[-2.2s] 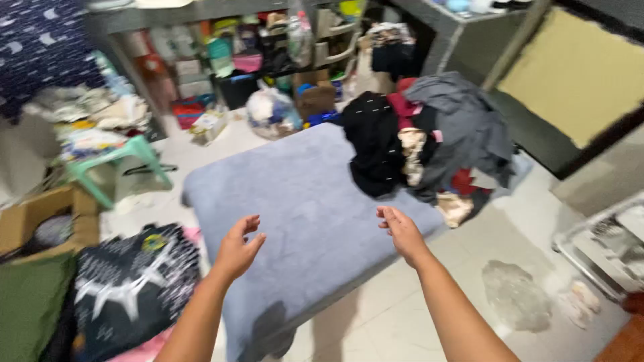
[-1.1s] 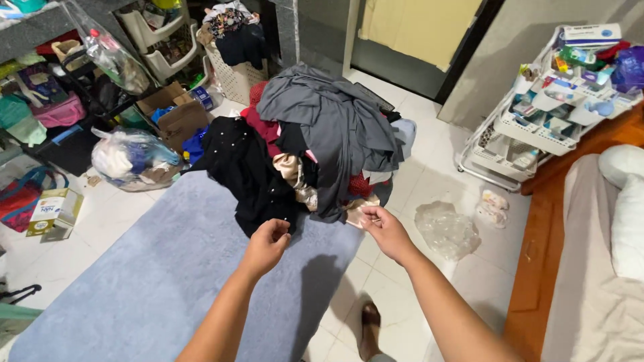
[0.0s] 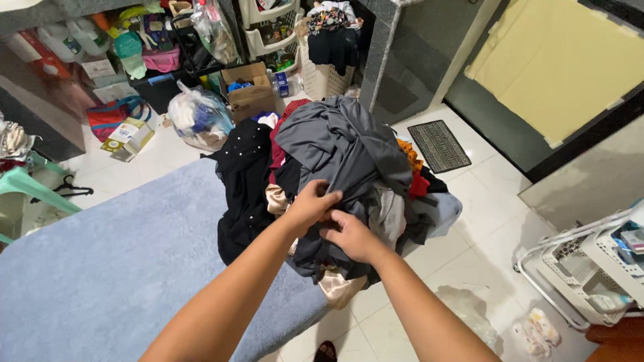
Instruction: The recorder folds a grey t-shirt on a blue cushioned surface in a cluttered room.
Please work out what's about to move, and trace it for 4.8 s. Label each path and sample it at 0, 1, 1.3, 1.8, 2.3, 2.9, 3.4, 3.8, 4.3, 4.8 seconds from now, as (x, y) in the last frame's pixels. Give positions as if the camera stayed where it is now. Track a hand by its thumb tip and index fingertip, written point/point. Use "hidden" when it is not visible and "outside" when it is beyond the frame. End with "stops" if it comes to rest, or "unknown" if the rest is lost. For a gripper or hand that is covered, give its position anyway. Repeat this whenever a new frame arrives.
grey t-shirt: (340, 166) (275, 184) (194, 213) outside (40, 283) (40, 293) (92, 239) outside (22, 310) outside
left hand: (334, 193)/(329, 182) (249, 208)/(269, 217) (118, 233)/(135, 214) (12, 278)/(32, 255) outside (78, 267)/(88, 248) (34, 303)/(41, 281) outside outside outside
right hand: (323, 231)/(317, 221) (264, 247)/(258, 240) (207, 249)/(193, 232) (6, 330)/(2, 267) (143, 166)/(146, 167) (63, 263)/(56, 256) (138, 134)/(134, 132) (104, 122)/(106, 115) (167, 242)/(160, 227) (60, 155)/(50, 144)

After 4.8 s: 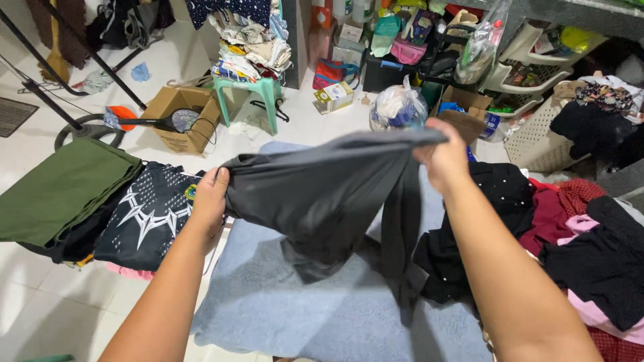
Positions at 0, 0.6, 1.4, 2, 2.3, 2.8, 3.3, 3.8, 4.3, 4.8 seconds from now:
grey t-shirt: (327, 191) (375, 206) (394, 223) (382, 212) (355, 221) (304, 216) (318, 221) (350, 205) (345, 225) (359, 186)
left hand: (225, 169)/(237, 173) (320, 240)/(328, 230) (331, 268)/(338, 256) (320, 225)/(320, 211) (277, 201)/(286, 199) (213, 172)/(240, 153) (331, 276)/(340, 275) (315, 199)/(332, 191) (317, 230)/(326, 224) (257, 177)/(267, 169)
right hand: (428, 134)/(427, 122) (407, 237)/(407, 246) (439, 230)/(449, 212) (409, 226)/(409, 215) (409, 224)/(415, 222) (376, 248)/(374, 242) (361, 234)/(357, 215) (432, 205)/(411, 198) (415, 245)/(410, 238) (474, 141)/(465, 142)

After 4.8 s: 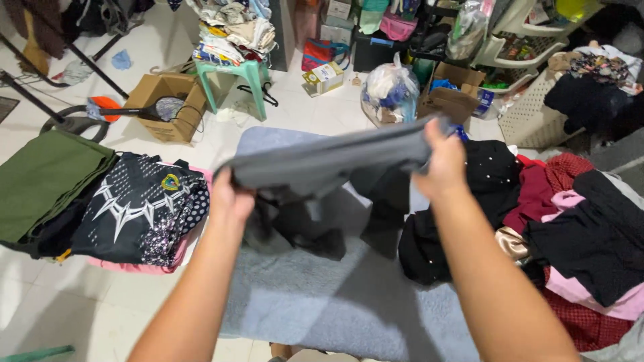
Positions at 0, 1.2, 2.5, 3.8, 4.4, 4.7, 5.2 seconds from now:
grey t-shirt: (327, 171) (313, 217) (322, 123) (306, 224) (319, 225) (324, 227) (315, 225)
left hand: (228, 166)/(238, 158) (193, 236)/(205, 227) (151, 81)/(182, 67) (292, 285)/(293, 268) (378, 282)/(380, 274) (343, 306)/(340, 301) (272, 275)/(267, 274)
right hand: (435, 120)/(427, 121) (425, 250)/(418, 247) (510, 143)/(477, 133) (394, 283)/(393, 276) (414, 243)/(403, 241) (440, 244)/(429, 243) (411, 310)/(426, 318)

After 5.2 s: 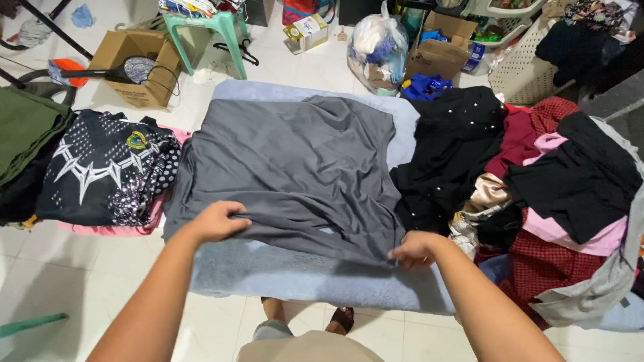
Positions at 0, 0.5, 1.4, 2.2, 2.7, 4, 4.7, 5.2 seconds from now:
grey t-shirt: (292, 176) (285, 169) (305, 177) (303, 187) (304, 190) (306, 180) (300, 180) (315, 190)
left hand: (249, 225)/(245, 225) (260, 186)/(255, 170) (268, 109)/(272, 98) (281, 115)/(284, 108) (303, 137)/(310, 130) (232, 144)/(224, 131) (209, 195)/(184, 196) (208, 212)/(176, 214)
right hand: (390, 255)/(404, 262) (355, 205)/(365, 204) (387, 131)/(400, 114) (378, 178)/(372, 172) (385, 172)/(385, 165) (414, 166)/(426, 158) (405, 222)/(403, 222) (465, 248)/(467, 250)

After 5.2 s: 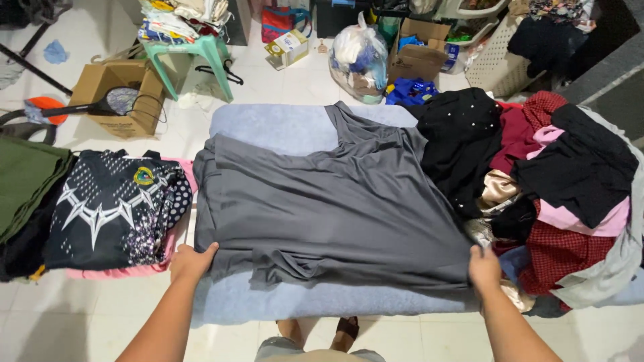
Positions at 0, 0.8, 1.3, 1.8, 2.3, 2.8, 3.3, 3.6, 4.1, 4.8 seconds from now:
grey t-shirt: (322, 206) (322, 223) (318, 220) (301, 218) (302, 212) (311, 214) stops
left hand: (218, 244)/(185, 251) (198, 272)/(177, 267) (216, 210)/(200, 202) (219, 157)/(226, 139) (205, 140)/(207, 137) (228, 189)/(210, 174) (214, 250)/(186, 253) (209, 267)/(182, 278) (210, 268)/(194, 257) (266, 292)/(270, 286)
right hand: (475, 244)/(477, 245) (456, 253)/(464, 250) (401, 200)/(406, 199) (345, 151)/(338, 137) (343, 117)/(345, 115) (343, 164)/(352, 143) (421, 220)/(436, 208) (432, 244)/(448, 246) (433, 257)/(452, 244) (390, 260)/(396, 247)

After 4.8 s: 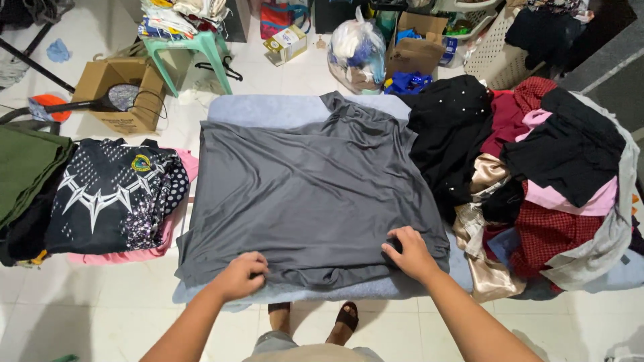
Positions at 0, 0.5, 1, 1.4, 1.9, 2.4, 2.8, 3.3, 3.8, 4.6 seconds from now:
grey t-shirt: (307, 201) (317, 193) (317, 186) (308, 186) (312, 185) (310, 199) (306, 200) (310, 183) stops
left hand: (261, 279)/(265, 274) (268, 201)/(265, 207) (305, 104)/(304, 90) (303, 233)/(288, 221) (240, 260)/(244, 251) (190, 280)/(190, 267) (181, 284)/(174, 282) (172, 233)/(170, 223) (173, 212)/(164, 199) (187, 225)/(196, 231)
right hand: (385, 248)/(391, 235) (374, 272)/(373, 241) (420, 255)/(417, 233) (428, 257)/(431, 238) (434, 247)/(438, 247) (441, 278)/(444, 264) (442, 280)/(440, 270) (457, 224)/(460, 219) (432, 189)/(438, 181) (426, 216)/(430, 211)

